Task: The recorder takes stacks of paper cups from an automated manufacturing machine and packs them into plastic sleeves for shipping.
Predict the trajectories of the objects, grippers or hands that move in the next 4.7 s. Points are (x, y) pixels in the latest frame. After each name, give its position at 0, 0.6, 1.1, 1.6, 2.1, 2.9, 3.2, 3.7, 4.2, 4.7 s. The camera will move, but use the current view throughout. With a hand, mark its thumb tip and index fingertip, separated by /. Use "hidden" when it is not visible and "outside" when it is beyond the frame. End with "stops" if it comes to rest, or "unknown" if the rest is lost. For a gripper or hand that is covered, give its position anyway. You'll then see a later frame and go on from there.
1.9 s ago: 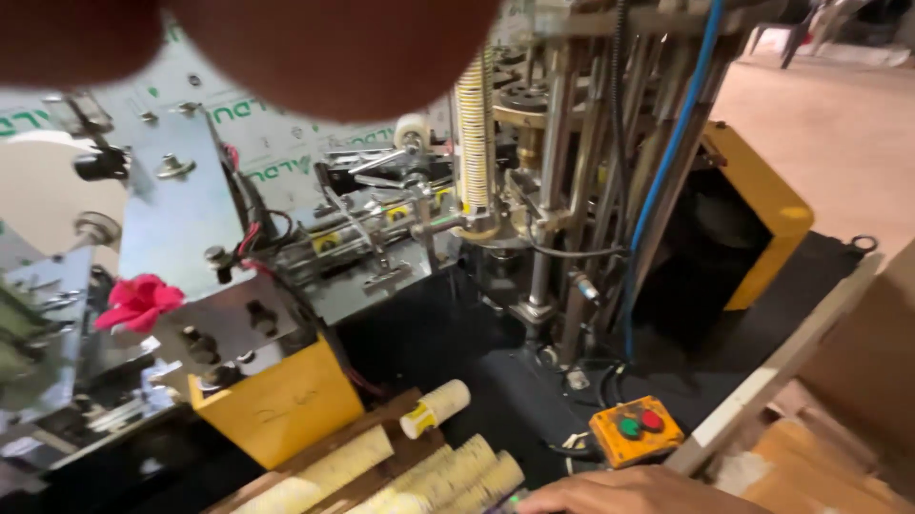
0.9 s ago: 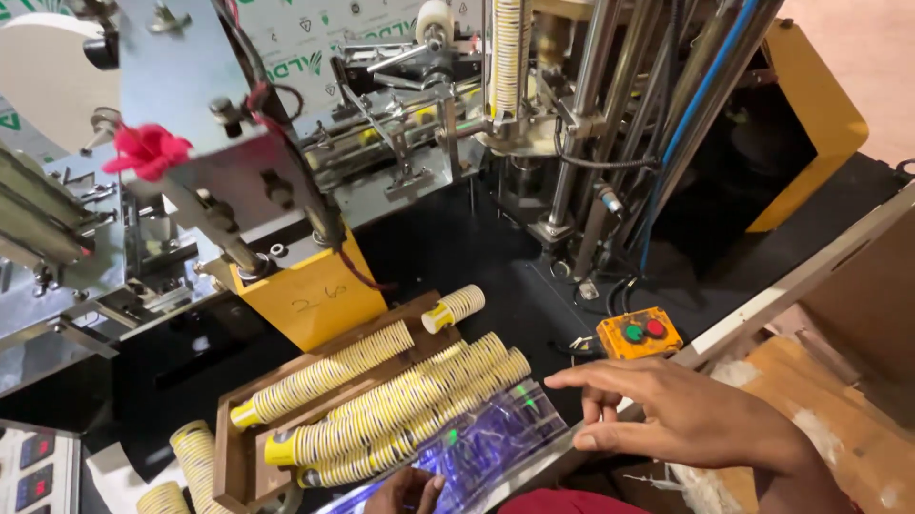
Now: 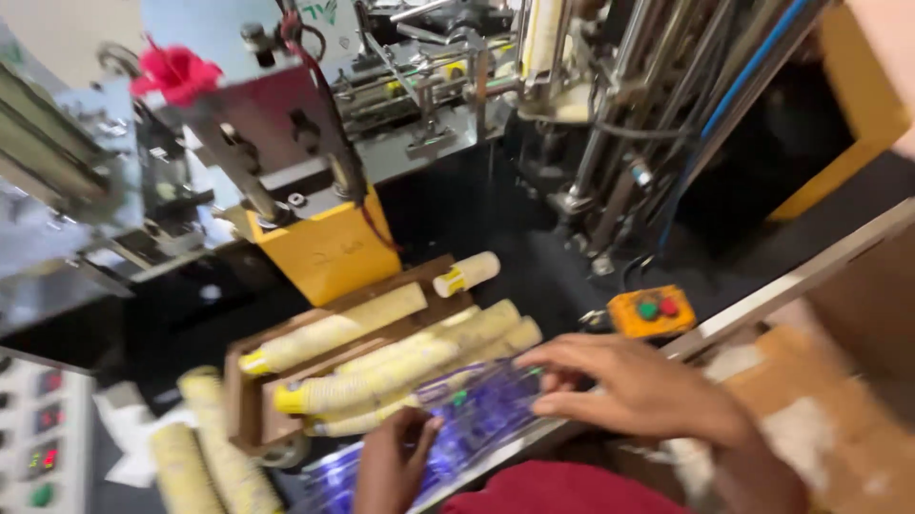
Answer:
long stack of yellow paper cups: (335, 330) (335, 330) (335, 330) (335, 330) (335, 330) (335, 352) (356, 368) (289, 411) (274, 410) (268, 417)
clear plastic sleeve with purple print: (450, 425) (247, 471) (270, 447) (258, 439) (153, 426) (232, 390) (79, 430) outside outside outside
left hand: (440, 418)/(429, 420) (407, 421)/(390, 430) (395, 415)/(373, 432) (386, 408)/(382, 389) (298, 378)/(300, 381) (262, 388)/(261, 380) (281, 370)/(277, 364) (148, 298)/(140, 299) (27, 279)/(22, 295) (33, 289)/(24, 269)
right hand: (547, 414)/(522, 362) (395, 430)/(400, 396) (422, 392)/(420, 373) (401, 401)/(415, 398) (408, 331)/(409, 324) (402, 331)/(414, 320) (366, 403)/(368, 350) (271, 402)/(257, 306) (256, 436)/(241, 303) (256, 436)/(235, 315)

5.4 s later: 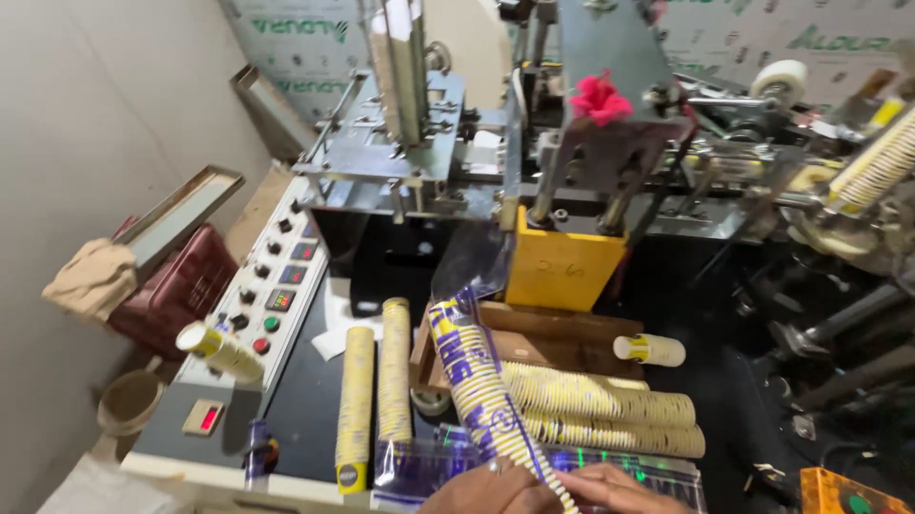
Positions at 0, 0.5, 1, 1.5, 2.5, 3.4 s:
long stack of yellow paper cups: (486, 400) (472, 331) (560, 458) (543, 417) (554, 443) (523, 439)
clear plastic sleeve with purple print: (475, 378) (451, 308) (600, 429) (564, 388) (553, 427) (526, 432)
left hand: (545, 509)/(547, 484) (567, 406)/(562, 386) (601, 448)/(578, 371) (515, 439)/(537, 452) (548, 427)/(543, 396) (498, 402)/(516, 419)
right hand: (593, 513)/(561, 472) (547, 423)/(565, 338) (599, 440)/(603, 413) (635, 377)/(610, 349) (556, 381)/(547, 371) (544, 423)/(546, 414)

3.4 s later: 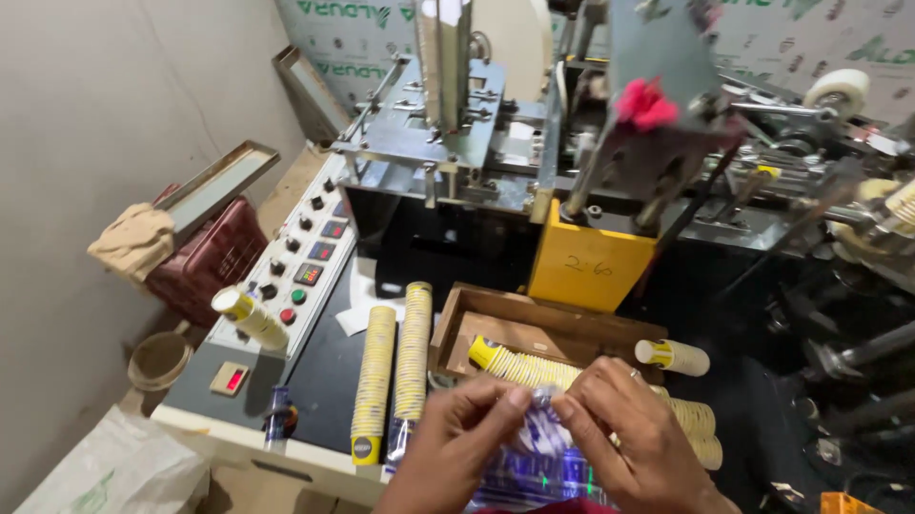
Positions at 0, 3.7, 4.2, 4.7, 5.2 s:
long stack of yellow paper cups: hidden (623, 335) (560, 339) (542, 336) (531, 337)
clear plastic sleeve with purple print: hidden hidden (566, 440) (557, 447) (548, 454)
short stack of yellow paper cups: (672, 357) (529, 323) hidden hidden hidden
right hand: (560, 421)/(562, 413) (591, 329)/(605, 333) (689, 364)/(691, 352) (635, 363)/(645, 333) (653, 373)/(668, 349)

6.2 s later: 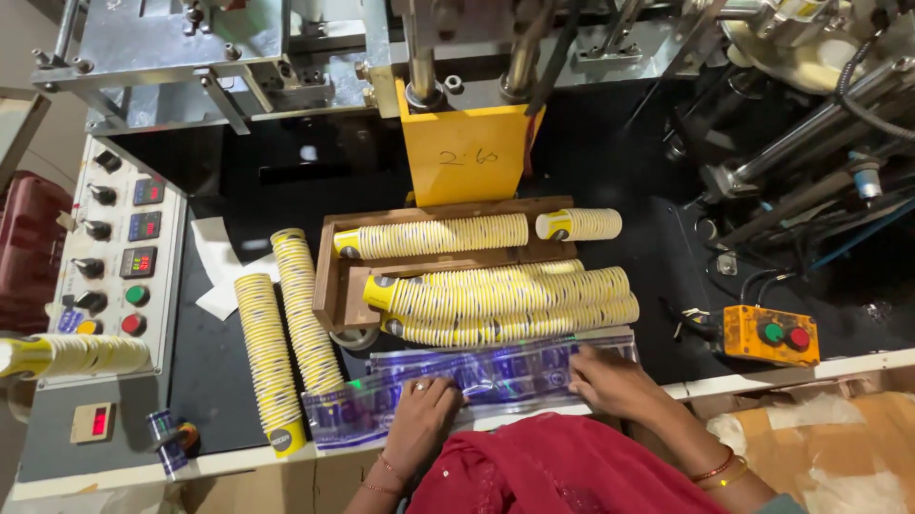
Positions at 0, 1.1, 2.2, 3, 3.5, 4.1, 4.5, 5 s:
long stack of yellow paper cups: (432, 237) (432, 237) (432, 237) (432, 237) (432, 237) (443, 238) (457, 251) (397, 333)
clear plastic sleeve with purple print: (472, 388) (489, 393) (487, 467) (506, 407) (497, 401) (453, 332) (447, 325) (355, 375)
left hand: (462, 404)/(457, 394) (368, 381)/(377, 360) (476, 397)/(492, 353) (504, 371)/(471, 391) (503, 361)/(483, 350) (368, 250)/(367, 258) (362, 268)/(359, 260) (243, 225)/(274, 200)
right hand: (565, 391)/(578, 381) (625, 329)/(616, 309) (545, 373)/(519, 349) (538, 345)/(539, 317) (534, 349)/(538, 352) (529, 255)/(540, 256) (544, 263)/(547, 255) (526, 466)/(519, 407)

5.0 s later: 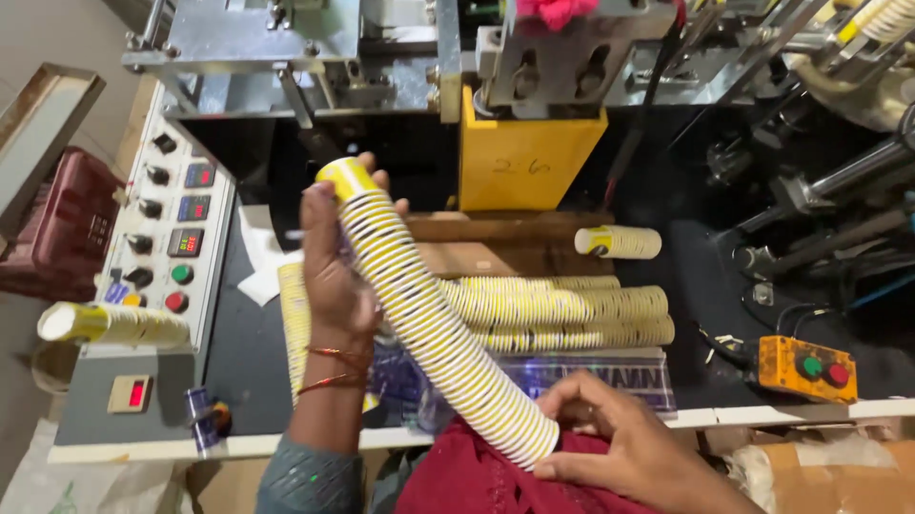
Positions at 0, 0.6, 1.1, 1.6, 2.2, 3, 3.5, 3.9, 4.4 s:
long stack of yellow paper cups: (429, 321) (450, 373) (450, 382) (454, 384) (455, 383) (459, 394) (456, 400) stops
clear plastic sleeve with purple print: (400, 350) (413, 388) (414, 392) (418, 398) (418, 401) (422, 411) (420, 415) stops
left hand: (307, 202)/(337, 182) (320, 236)/(352, 212) (317, 240)/(350, 215) (317, 238)/(350, 214) (317, 236)/(352, 208) (317, 234)/(354, 211) (320, 234)/(361, 207) (324, 234)/(364, 209) (328, 232)/(367, 211)
right hand: (550, 457)/(545, 401) (605, 500)/(582, 473) (597, 500)/(577, 473) (585, 488)/(560, 458) (572, 476)/(546, 444) (553, 454)/(524, 416) (540, 439)/(513, 399) (534, 429)/(506, 387) (539, 416)/(498, 370)

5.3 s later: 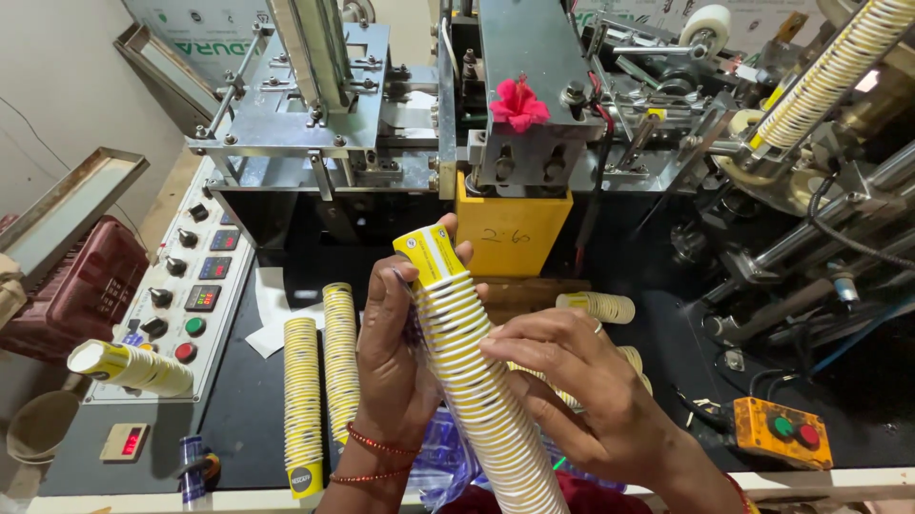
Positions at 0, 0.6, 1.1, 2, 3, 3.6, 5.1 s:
long stack of yellow paper cups: (479, 374) (483, 375) (536, 356) (460, 354) (496, 384) (490, 384) (495, 418)
clear plastic sleeve with purple print: (443, 428) (445, 430) (436, 362) (451, 333) (512, 366) (497, 392) (495, 413)
left hand: (384, 277)/(414, 269) (392, 285)/(425, 281) (422, 283)/(433, 277) (486, 421)/(483, 409) (454, 401)/(438, 354) (463, 405)/(497, 379) (471, 370)/(482, 385)
right hand: (527, 400)/(497, 345) (528, 381)/(496, 327) (529, 324)/(537, 233) (509, 423)/(484, 381) (551, 347)/(548, 339) (548, 443)/(532, 421) (515, 403)/(529, 403)

